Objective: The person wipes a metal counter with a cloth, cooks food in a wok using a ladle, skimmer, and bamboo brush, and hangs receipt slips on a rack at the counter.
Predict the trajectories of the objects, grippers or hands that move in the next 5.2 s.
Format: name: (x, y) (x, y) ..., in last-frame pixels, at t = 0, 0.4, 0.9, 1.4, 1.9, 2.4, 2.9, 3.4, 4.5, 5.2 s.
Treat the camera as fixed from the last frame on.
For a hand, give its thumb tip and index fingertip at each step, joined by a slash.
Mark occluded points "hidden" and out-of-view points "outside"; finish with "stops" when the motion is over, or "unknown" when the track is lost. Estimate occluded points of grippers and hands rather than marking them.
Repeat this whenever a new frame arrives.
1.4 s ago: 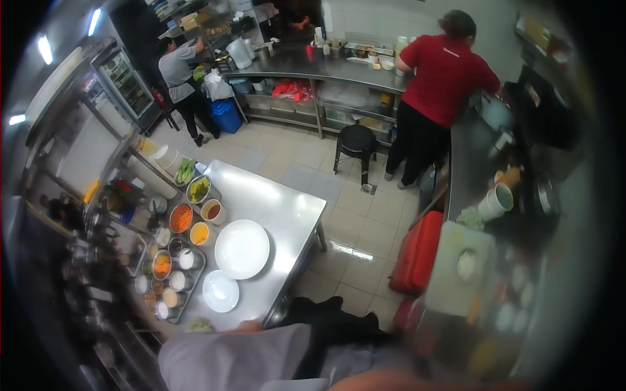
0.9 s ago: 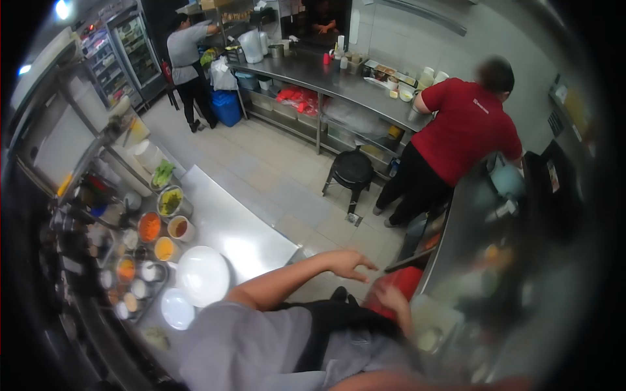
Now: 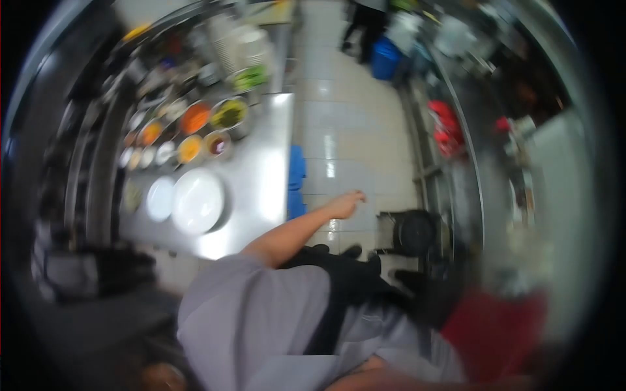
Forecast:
white paper receipt slip: hidden hidden hidden hidden (497, 8) (490, 9) (487, 11) (491, 9) (502, 53) (483, 80)
left hand: (353, 205)/(364, 202) (315, 226)/(310, 228) (333, 175)/(331, 177) (400, 69)/(399, 73) (473, 43)/(474, 46) (485, 5)/(482, 4) (483, 7)/(484, 6) (495, 8)/(497, 8) (503, 64)/(505, 65) (482, 86)/(480, 85)
right hand: (371, 283)/(372, 285) (397, 222)/(394, 225) (414, 190)/(413, 196) (417, 153)/(416, 158) (446, 136)/(442, 142) (456, 109)/(453, 116) (455, 89)/(451, 96) (482, 51)/(487, 53) (492, 59)/(494, 59) (478, 91)/(475, 93)

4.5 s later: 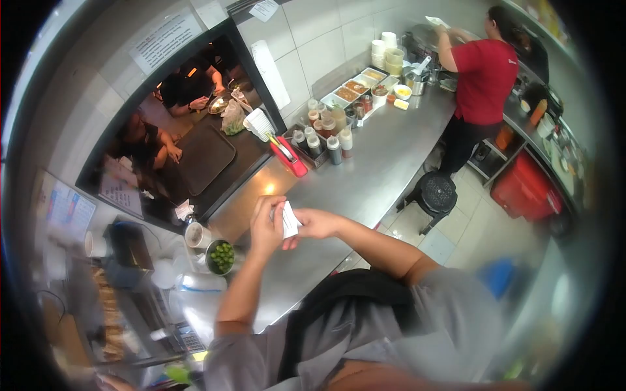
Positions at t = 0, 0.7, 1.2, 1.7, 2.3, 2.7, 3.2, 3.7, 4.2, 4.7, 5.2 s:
white paper receipt slip: (290, 221) (348, 234) (318, 199) (280, 77) (306, 17) (295, 4) outside outside outside hidden hidden
left hand: (284, 205)/(284, 201) (345, 231)/(340, 234) (314, 204)/(314, 204) (273, 83)/(267, 82) (300, 16)/(297, 16) (290, 8)/(286, 10) outside (310, 6)/(292, 7) (394, 179)/(394, 178) (388, 292)/(387, 284) (396, 386)/(391, 370)
right hand: (291, 236)/(278, 232) (352, 232)/(353, 235) (351, 213)/(350, 209) (368, 206)/(363, 194) (368, 204)/(365, 193) (371, 203)/(366, 191) (371, 202)/(366, 190) (373, 203)/(369, 190) (373, 209)/(368, 195) (427, 269)/(429, 267) (432, 297)/(427, 290)

